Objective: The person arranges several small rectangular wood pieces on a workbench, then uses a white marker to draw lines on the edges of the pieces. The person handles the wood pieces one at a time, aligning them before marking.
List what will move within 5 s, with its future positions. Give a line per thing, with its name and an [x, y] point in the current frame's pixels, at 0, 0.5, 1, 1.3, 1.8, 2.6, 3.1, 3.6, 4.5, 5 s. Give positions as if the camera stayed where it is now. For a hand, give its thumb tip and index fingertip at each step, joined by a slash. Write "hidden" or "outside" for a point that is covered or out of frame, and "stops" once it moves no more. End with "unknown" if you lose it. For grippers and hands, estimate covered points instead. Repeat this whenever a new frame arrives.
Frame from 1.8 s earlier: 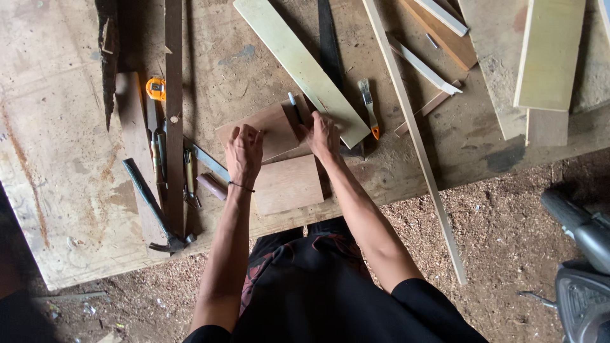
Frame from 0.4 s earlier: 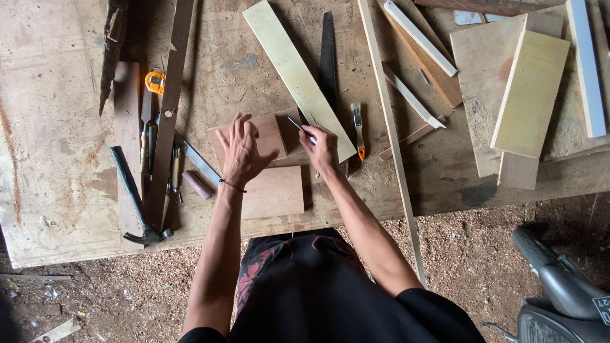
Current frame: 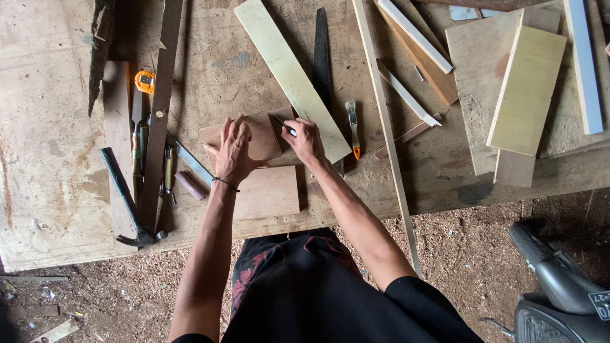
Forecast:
black marker with white ends: [286, 127] [281, 128] [280, 128] [281, 128] [282, 134] [285, 109] [278, 109] [273, 109] [288, 150] [302, 137]
left hand: [269, 167]/[249, 128] [269, 167]/[250, 136] [269, 166]/[251, 138] [270, 165]/[251, 140] [269, 165]/[251, 140] [268, 164]/[250, 142] [268, 165]/[250, 143] [268, 164]/[250, 143] [268, 164]/[251, 141] [253, 173]/[249, 132]
right hand: [284, 128]/[288, 121] [277, 129]/[282, 120] [276, 129]/[281, 120] [276, 130]/[282, 121] [277, 132]/[283, 125] [281, 113]/[280, 110] [278, 110]/[275, 107] [277, 110]/[273, 108] [289, 155]/[287, 143] [297, 150]/[298, 139]

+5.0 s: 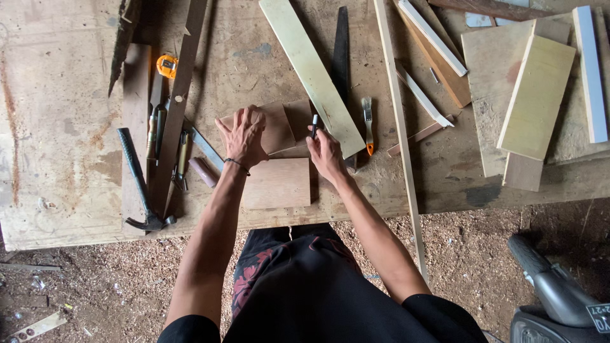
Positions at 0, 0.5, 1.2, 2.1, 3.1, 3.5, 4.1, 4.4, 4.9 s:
black marker with white ends: [315, 128] [293, 143] [234, 134] [219, 133] [238, 132] [264, 142] [310, 162] [313, 154] [342, 160]
stack of square wood pieces: [259, 131] [209, 140] [181, 146] [197, 154] stops
left hand: [264, 160]/[263, 119] [218, 163]/[208, 138] [209, 159]/[161, 137] [180, 138]/[186, 155] [199, 141]/[202, 140] [243, 145]/[249, 144] [281, 163]/[276, 105] [283, 158]/[271, 100] [300, 174]/[283, 119]
right hand: [308, 140]/[310, 130] [287, 147]/[293, 134] [225, 136]/[238, 119] [203, 137]/[220, 121] [220, 136]/[236, 129] [258, 142]/[270, 137] [308, 159]/[329, 146] [310, 152]/[330, 141] [344, 162]/[348, 158]

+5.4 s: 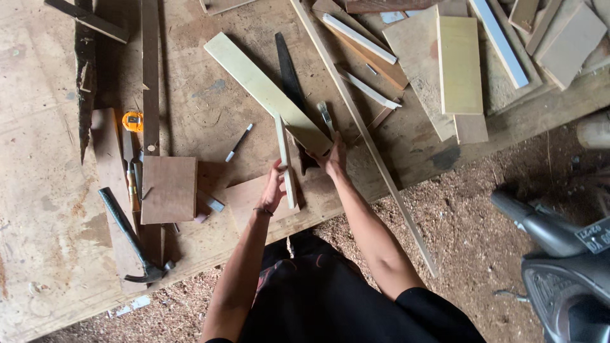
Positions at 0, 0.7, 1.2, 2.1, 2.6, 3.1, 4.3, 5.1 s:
rectangular wood board with marked lines: [286, 162] [265, 176] [240, 196] [97, 341] outside outside outside outside
long pale green plank: [269, 94] [245, 103] stops
hand saw: [293, 88] [301, 107] [299, 112] [119, 231] [19, 311] [9, 330] [27, 330] [28, 331]
left hand: [275, 166]/[281, 159] [280, 195]/[235, 169] [266, 213]/[214, 190] [149, 315]/[96, 336] outside [62, 338]/outside [46, 330]/outside outside
right hand: [310, 151]/[335, 130] [313, 167]/[313, 148] [302, 173]/[304, 158] [150, 294]/[170, 278] outside outside outside outside

